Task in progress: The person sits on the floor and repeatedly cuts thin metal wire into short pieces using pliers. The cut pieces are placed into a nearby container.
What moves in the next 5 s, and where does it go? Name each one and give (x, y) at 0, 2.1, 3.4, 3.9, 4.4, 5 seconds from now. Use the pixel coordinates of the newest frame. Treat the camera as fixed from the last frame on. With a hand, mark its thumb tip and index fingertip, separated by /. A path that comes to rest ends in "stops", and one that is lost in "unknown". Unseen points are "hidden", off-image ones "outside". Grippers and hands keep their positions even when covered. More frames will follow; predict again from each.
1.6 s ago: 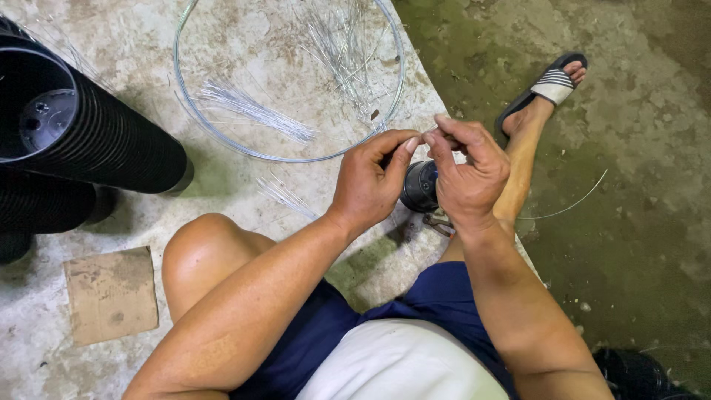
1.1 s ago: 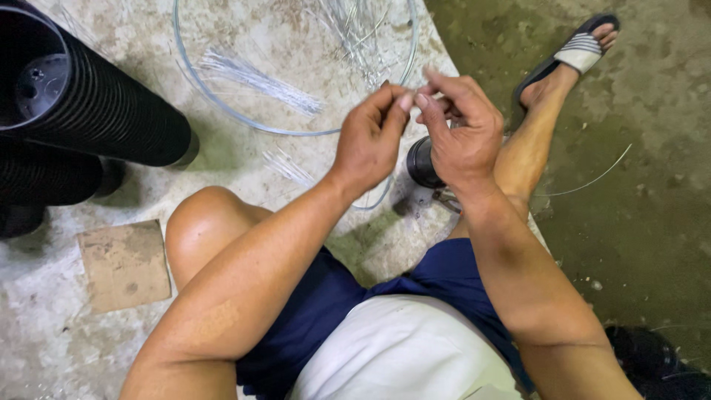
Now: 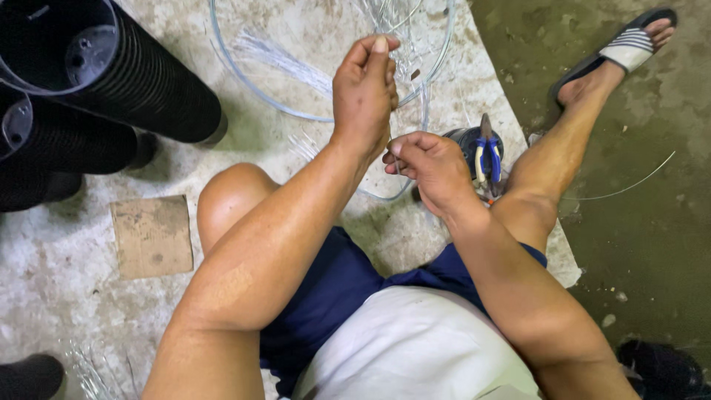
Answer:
thin silver wire strands: (390, 111) (384, 109) (455, 163) (451, 157) stops
left hand: (382, 45)/(393, 49) (347, 21)/(331, 15) (456, 157)/(454, 158) (452, 150)/(450, 152) (455, 153)/(450, 155) (449, 157)/(442, 160)
right hand: (396, 146)/(391, 149) (457, 180)/(452, 181) (467, 167)/(455, 166) (462, 165)/(454, 166) stops

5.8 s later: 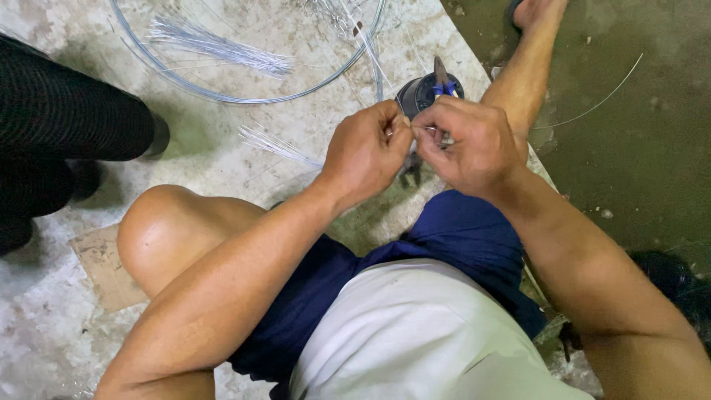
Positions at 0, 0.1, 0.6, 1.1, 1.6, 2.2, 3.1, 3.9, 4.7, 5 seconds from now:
thin silver wire strands: (411, 126) (406, 124) (427, 138) (430, 139) (433, 143) (428, 147) (433, 143) (485, 114) (268, 12) (241, 30)
left hand: (404, 129)/(394, 140) (405, 123)/(395, 143) (418, 142)/(409, 143) (418, 145)/(402, 155) (421, 148)/(408, 155) (419, 154)/(401, 165) (419, 152)/(428, 140) (402, 142)/(418, 122) (269, 22)/(291, 27) (245, 38)/(255, 27)
right hand: (420, 136)/(422, 131) (414, 135)/(421, 132) (444, 144)/(436, 150) (436, 146)/(437, 144) (443, 156)/(436, 142) (432, 157)/(434, 156) (450, 151)/(449, 148) outside (351, 102)/(349, 103) (320, 108)/(320, 102)

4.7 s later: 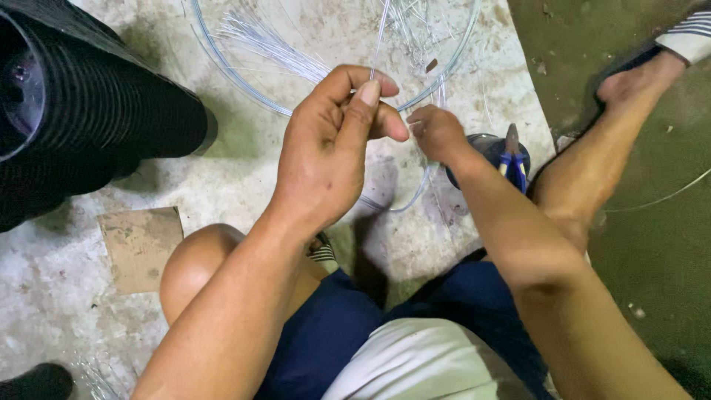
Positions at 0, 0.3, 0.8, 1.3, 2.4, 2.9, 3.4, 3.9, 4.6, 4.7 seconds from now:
thin silver wire strands: (374, 69) (331, 72) (315, 62) (401, 90) (464, 184) (466, 195) (467, 183) (436, 170) (401, 219) (402, 218)
left hand: (374, 85)/(397, 89) (335, 85)/(347, 69) (320, 74)/(344, 70) (398, 123)/(424, 117) (465, 193)/(492, 186) (467, 199)/(498, 183) (470, 201)/(495, 183) (440, 159)/(451, 123) (394, 146)/(417, 119) (396, 147)/(419, 123)
right hand: (415, 119)/(412, 119) (379, 117)/(378, 108) (426, 160)/(423, 154) (505, 249)/(494, 240) (461, 222)/(451, 221) (465, 221)/(459, 225) (458, 222)/(452, 228) (406, 268)/(398, 268) (410, 291)/(413, 291) (411, 291)/(414, 291)

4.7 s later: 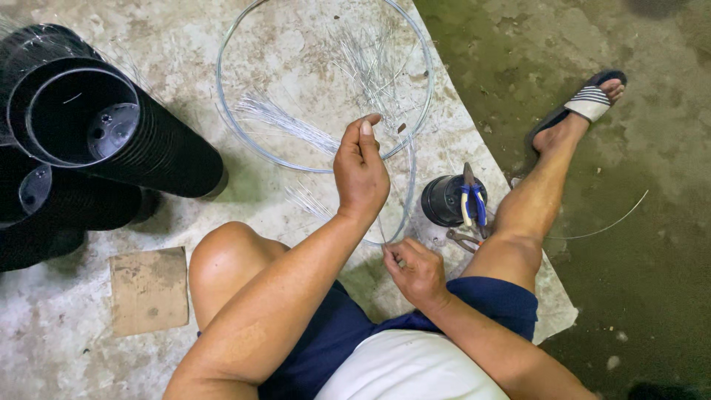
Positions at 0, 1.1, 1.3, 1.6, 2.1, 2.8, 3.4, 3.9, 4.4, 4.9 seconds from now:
thin silver wire strands: (374, 183) (452, 177) (451, 180) (450, 184) (452, 178) (452, 194) (453, 197) (454, 194) (451, 196) (445, 190)
left hand: (367, 127)/(379, 120) (432, 195)/(441, 174) (432, 196)/(442, 173) (436, 197)/(449, 169) (443, 195)/(453, 177) (445, 198)/(448, 193) (444, 201)/(443, 201) (442, 199)/(443, 199) (440, 200)/(442, 198) (437, 195)/(437, 194)
right hand: (386, 252)/(388, 250) (459, 182)/(457, 177) (460, 186)/(455, 179) (461, 187)/(456, 183) (460, 186)/(457, 187) (474, 199)/(468, 190) (472, 203)/(466, 193) (475, 198)/(469, 193) (468, 199)/(465, 197) (451, 205)/(455, 200)

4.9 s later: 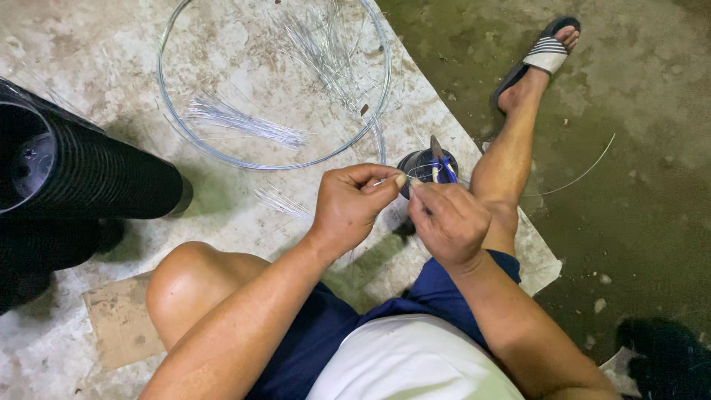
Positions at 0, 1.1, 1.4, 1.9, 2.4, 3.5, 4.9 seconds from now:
thin silver wire strands: (407, 177) (408, 180) (410, 195) (408, 189) (404, 178) (408, 194) (406, 196)
left hand: (400, 182)/(400, 181) (398, 184)/(400, 178) (403, 201)/(406, 195) (399, 193)/(403, 185) (395, 182)/(397, 174) (400, 202)/(403, 197) (398, 199)/(400, 191)
right hand: (415, 192)/(417, 187) (418, 197)/(416, 192) (428, 190)/(426, 186) (419, 191)/(410, 193) (410, 193)/(406, 190) (423, 183)/(418, 187) (410, 206)/(418, 186)

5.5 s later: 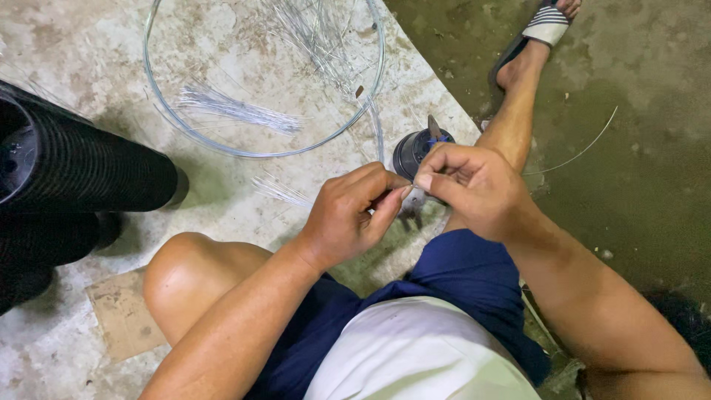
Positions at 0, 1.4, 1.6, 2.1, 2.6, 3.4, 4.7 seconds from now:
thin silver wire strands: (412, 184) (421, 210) (431, 225) (440, 245) (417, 224) (407, 151) (419, 91)
blue and cream handled pliers: (435, 136) (435, 136) (435, 136) (435, 136) (435, 136) (435, 136) (415, 180)
left hand: (403, 193)/(401, 189) (410, 224)/(406, 216) (415, 241)/(411, 232) (425, 258)/(419, 251) (406, 225)/(403, 220) (395, 185)/(394, 191) (373, 155)/(370, 145)
right hand: (423, 181)/(423, 184) (434, 216)/(435, 210) (438, 233)/(437, 232) (449, 252)/(448, 250) (437, 236)/(440, 229) (423, 164)/(425, 159) (412, 200)/(415, 202)

